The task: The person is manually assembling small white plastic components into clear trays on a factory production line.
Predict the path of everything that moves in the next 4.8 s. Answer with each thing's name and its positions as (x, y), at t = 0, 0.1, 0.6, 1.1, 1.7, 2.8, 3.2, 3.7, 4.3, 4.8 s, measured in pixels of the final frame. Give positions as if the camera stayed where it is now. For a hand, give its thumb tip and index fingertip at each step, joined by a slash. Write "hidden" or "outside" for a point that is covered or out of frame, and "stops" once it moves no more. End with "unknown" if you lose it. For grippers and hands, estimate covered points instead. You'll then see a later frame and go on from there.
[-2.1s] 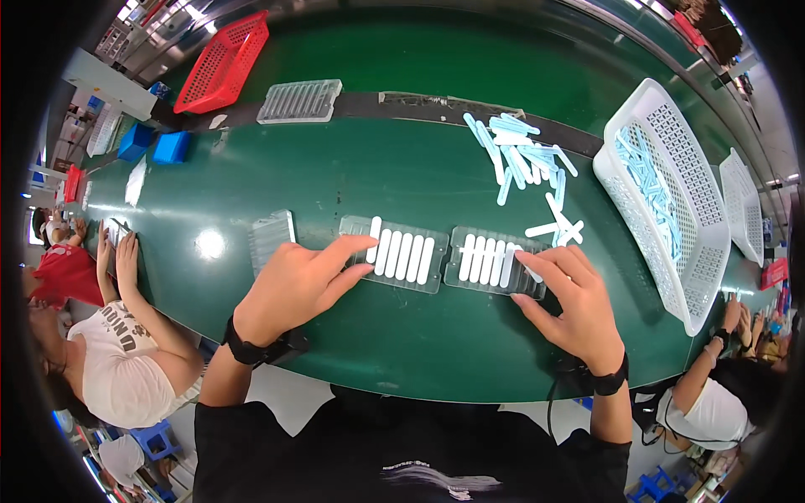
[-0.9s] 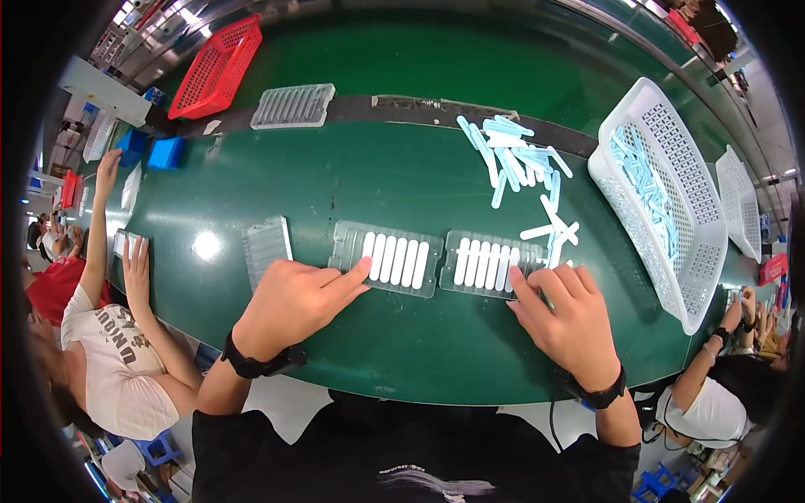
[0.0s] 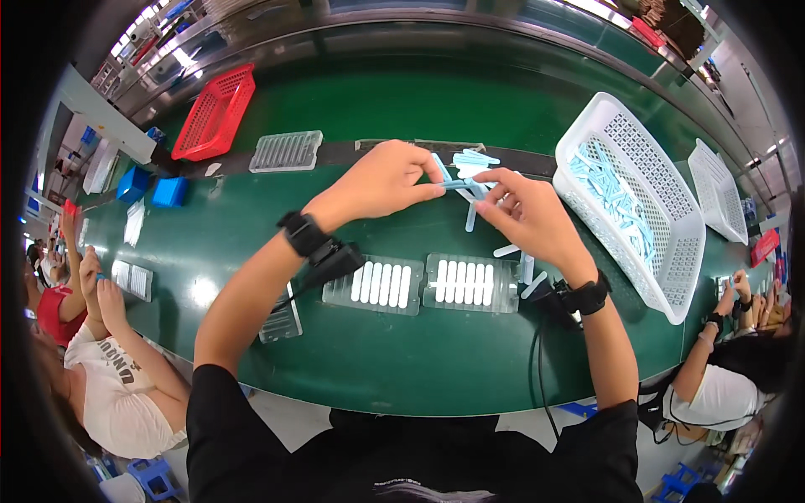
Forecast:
white and blue plastic stick: (453, 184) (448, 182) (421, 173) (420, 182) (410, 183) (347, 268) (352, 272) (347, 281) stops
white and blue plastic stick: (455, 187) (452, 186) (423, 180) (420, 192) (409, 189) (368, 195) (368, 195) (368, 195) (368, 205) (389, 250)
white and blue plastic stick: (478, 190) (476, 181) (461, 186) (467, 186) (507, 235) (503, 274) (504, 287) stops
white and blue plastic stick: hidden hidden hidden hidden hidden hidden hidden (522, 231) (524, 230) (520, 257)
left hand: (436, 194)/(430, 188) (436, 200)/(426, 196) (415, 191)/(410, 197) (405, 189)/(407, 197) (400, 184)/(387, 194) (349, 277)/(331, 291) (351, 310)/(347, 285) (370, 229)/(347, 226) (362, 214)/(347, 208) (348, 252)/(371, 249)
right hand: (481, 207)/(480, 188) (470, 210)/(466, 174) (486, 173)/(457, 174) (492, 176)/(469, 175) (518, 244)/(519, 231) (514, 308)/(509, 286) (512, 321)/(514, 307) (531, 247)/(537, 243) (536, 234)/(538, 227) (534, 256)/(532, 249)

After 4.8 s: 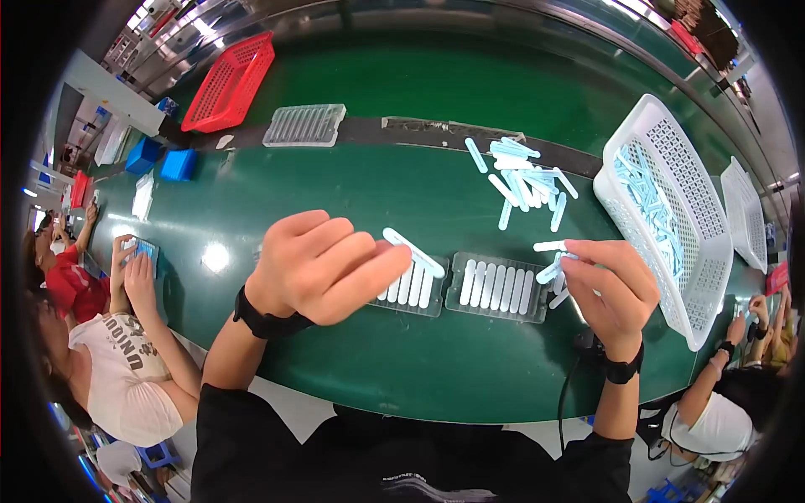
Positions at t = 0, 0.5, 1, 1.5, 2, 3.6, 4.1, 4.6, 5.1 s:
clear slotted tray: (395, 284) (395, 284) (395, 284) (395, 284) (395, 284) (384, 238) (359, 228) (331, 206) (212, 203)
clear slotted tray: (497, 288) (497, 288) (497, 288) (497, 288) (497, 288) (390, 288) (371, 282) (337, 259) (215, 241)
clear slotted tray: (277, 267) (277, 267) (277, 267) (277, 267) (277, 267) (292, 294) (292, 307) (292, 315) (331, 333)
white and blue plastic stick: (414, 253) (415, 267) (352, 246) (357, 261) (356, 273) hidden hidden hidden hidden
white and blue plastic stick: (553, 268) (559, 269) (548, 268) (543, 279) (537, 294) hidden hidden hidden hidden
left hand: (366, 247)/(392, 249) (380, 256)/(397, 264) (354, 255)/(330, 273) (346, 310)/(358, 260) (347, 308)/(355, 278) (301, 302)/(267, 247) (306, 321)/(266, 269) (314, 327)/(273, 278) (358, 343)/(312, 294)
right hand: (567, 266)/(567, 261) (576, 278)/(576, 271) (552, 291)/(553, 285) (547, 322)/(546, 291) (542, 334)/(541, 310) (411, 315)/(396, 210) (404, 310)/(373, 201) (364, 287)/(344, 182) (229, 262)/(218, 186)

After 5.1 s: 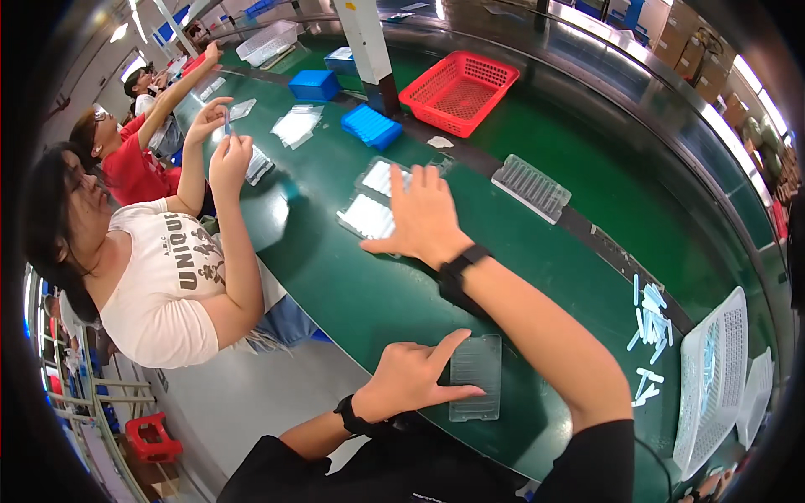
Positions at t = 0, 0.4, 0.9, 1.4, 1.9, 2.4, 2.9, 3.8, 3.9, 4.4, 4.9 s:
clear slotted tray: (475, 376) (482, 385) (604, 351) (610, 348) (603, 349) stops
white and blue plastic stick: hidden hidden hidden (616, 295) (617, 290) (623, 276) (619, 274) (607, 271) (608, 271) (620, 283) (622, 282)
left hand: (479, 391)/(463, 330) (483, 397)/(461, 336) (600, 349)/(595, 302) (607, 292)/(605, 283) (603, 289)/(590, 284) (608, 277)/(597, 276) (604, 275)/(592, 275) (590, 271)/(579, 271) (593, 271)/(582, 270) (603, 283)/(595, 280) (606, 280)/(599, 277)
right hand: (367, 245)/(400, 168) (413, 190)/(451, 136) (744, 318)/(730, 305) (594, 365)/(630, 346) (611, 346)/(617, 314) (627, 294)/(634, 287) (633, 295)/(633, 295) (633, 288)/(635, 290) (637, 289)/(640, 286) (649, 299)/(646, 290) (646, 306)/(645, 301)

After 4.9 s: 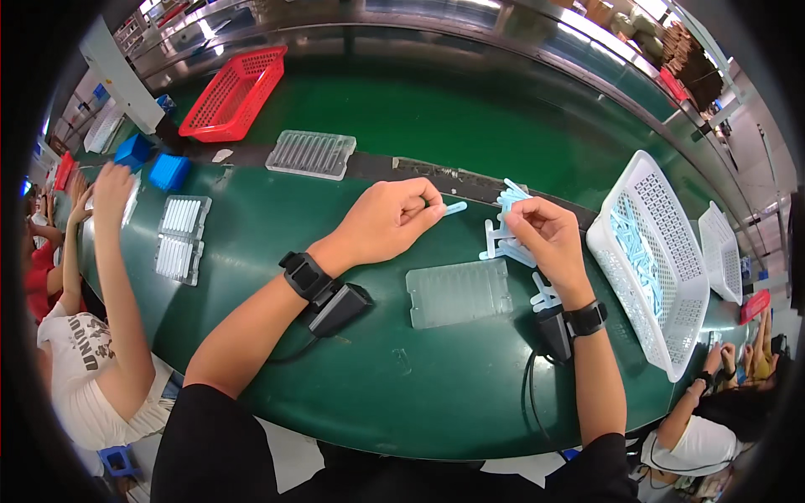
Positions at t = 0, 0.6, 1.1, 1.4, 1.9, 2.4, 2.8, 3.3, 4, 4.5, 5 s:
clear slotted tray: (459, 293) (459, 293) (455, 299) (452, 311) (454, 325) (463, 317) stops
white and blue plastic stick: (453, 209) (439, 279) (442, 288) (443, 298) (459, 313) stops
white and blue plastic stick: (506, 216) (458, 291) (454, 293) (452, 308) (464, 320) (466, 313) stops
white and blue plastic stick: hidden (488, 238) (488, 238) (488, 238) (488, 238) (488, 238) (486, 260) (477, 237) (474, 226) (470, 231) (487, 266)
white and blue plastic stick: hidden hidden hidden hidden hidden hidden (507, 253) (512, 244) (511, 279) (499, 279) (514, 266)
left hand: (438, 214)/(431, 214) (445, 270)/(434, 266) (446, 296)/(435, 270) (444, 301)/(429, 276) (442, 320)/(436, 290) (464, 234)/(467, 225) (462, 252)/(466, 244) (448, 242)/(442, 241) (449, 232)/(442, 233) (448, 236)/(440, 238) (461, 262)/(457, 260)
right hand: (507, 221)/(505, 216) (482, 301)/(471, 296) (480, 328)/(469, 304) (467, 341)/(466, 318) (462, 359)/(468, 327) (486, 318)/(493, 291) (513, 260)/(510, 251) (517, 249)/(515, 241) (515, 287)/(517, 280) (498, 285)/(502, 284) (509, 264)/(509, 262)

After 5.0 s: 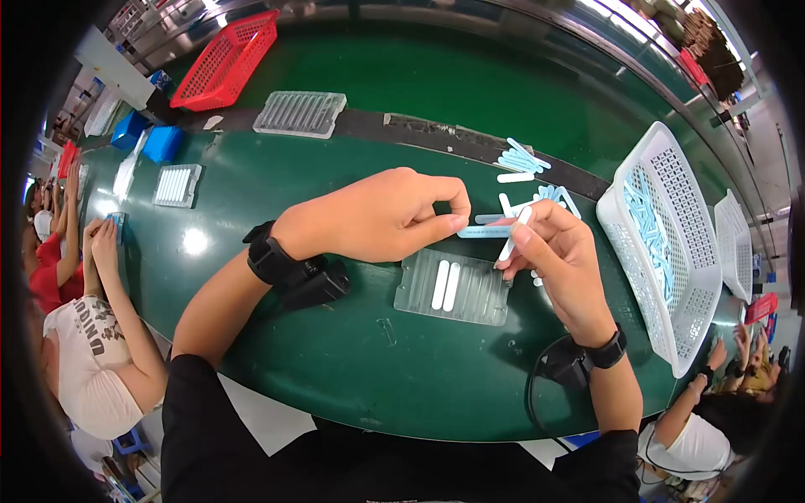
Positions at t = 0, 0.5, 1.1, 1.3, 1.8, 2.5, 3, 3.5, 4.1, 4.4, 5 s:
clear slotted tray: (452, 287) (452, 287) (452, 287) (452, 287) (464, 285) (448, 269) stops
white and blue plastic stick: (484, 231) (488, 221) (464, 286) (468, 273) (465, 278) (455, 270) stops
white and blue plastic stick: (516, 234) (495, 264) (486, 269) (491, 263) (484, 288) (477, 272) stops
white and blue plastic stick: (492, 219) (492, 219) (492, 219) (492, 219) (492, 219) (494, 219) (447, 205) (451, 209) (477, 191) (471, 198) (464, 264)
white and blue plastic stick: hidden (510, 213) (510, 213) (510, 213) (510, 213) (507, 206) (486, 203) (500, 203) (517, 199) (509, 210) (486, 256)
left hand: (455, 226)/(451, 223) (492, 230)/(452, 267) (467, 273)/(439, 262) (463, 311)/(457, 285) (451, 315)/(445, 295) (486, 220)/(476, 204) (427, 203)/(417, 193) (430, 209)/(420, 201) (452, 200)/(440, 204) (450, 207)/(438, 211) (463, 282)/(448, 260)
right hand: (509, 231)/(509, 229) (502, 261)/(509, 260) (492, 278)/(494, 264) (499, 309)/(497, 292) (496, 329)/(484, 313) (515, 219)/(519, 210) (518, 211)/(514, 200) (519, 210)/(521, 205) (525, 205)/(517, 208) (523, 225)/(518, 219) (494, 301)/(494, 274)

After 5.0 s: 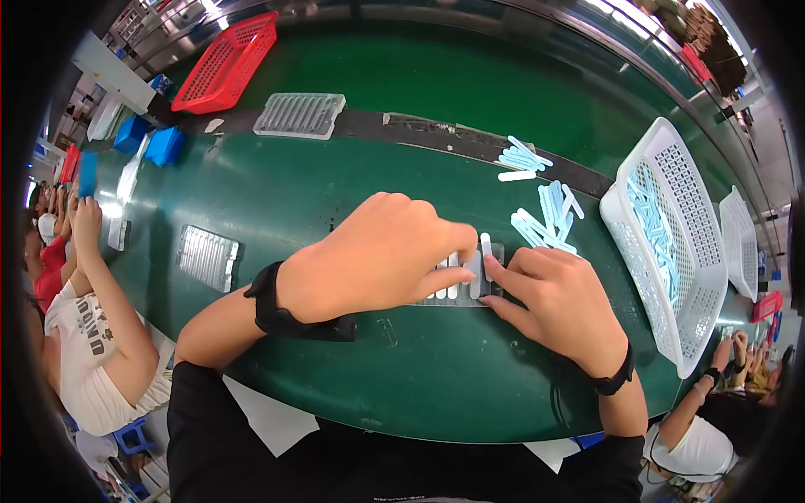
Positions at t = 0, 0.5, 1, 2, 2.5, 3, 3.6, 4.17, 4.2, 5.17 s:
clear slotted tray: (449, 274) (449, 274) (449, 274) (449, 274) (449, 274) (449, 274) (449, 274) (449, 274) (449, 274) (437, 256)
white and blue plastic stick: (431, 266) (431, 266) (431, 266) (431, 266) (431, 266) (431, 266) (431, 266) (431, 266) (431, 266) (415, 257)
white and blue plastic stick: (441, 279) (441, 279) (441, 279) (441, 279) (441, 279) (441, 279) (441, 279) (441, 279) (441, 279) (427, 260)
white and blue plastic stick: (453, 277) (453, 277) (453, 277) (453, 277) (453, 277) (453, 277) (453, 277) (453, 277) (453, 277) (439, 263)
white and blue plastic stick: (475, 275) (475, 275) (475, 275) (475, 275) (475, 275) (475, 275) (475, 275) (475, 275) (475, 275) (460, 270)
white and blue plastic stick: (487, 255) (487, 272) (489, 267) (489, 267) (489, 267) (489, 267) (489, 267) (489, 267) (489, 267) (476, 272)
white and blue plastic stick: hidden hidden hidden (522, 213) (487, 185) (479, 185) (387, 235) (415, 243) (416, 244) (404, 247)
white and blue plastic stick: hidden hidden hidden (550, 242) (525, 227) (501, 213) (449, 223) (429, 249) (430, 249) (421, 248)
left hand: (463, 282)/(448, 260) (443, 316)/(461, 274) (439, 329)/(458, 271) (502, 214)/(489, 209) (463, 178)/(462, 176) (473, 186)/(474, 175) (387, 220)/(385, 229) (409, 272)/(423, 236) (406, 279)/(421, 242) (374, 305)/(404, 267)
right hand: (496, 301)/(496, 274) (500, 303)/(501, 297) (488, 308)/(502, 305) (541, 251)/(554, 247) (544, 240)/(548, 239) (513, 225)/(516, 211) (464, 224)/(472, 224) (445, 315)/(431, 271) (444, 320)/(428, 271) (457, 287)/(446, 213)

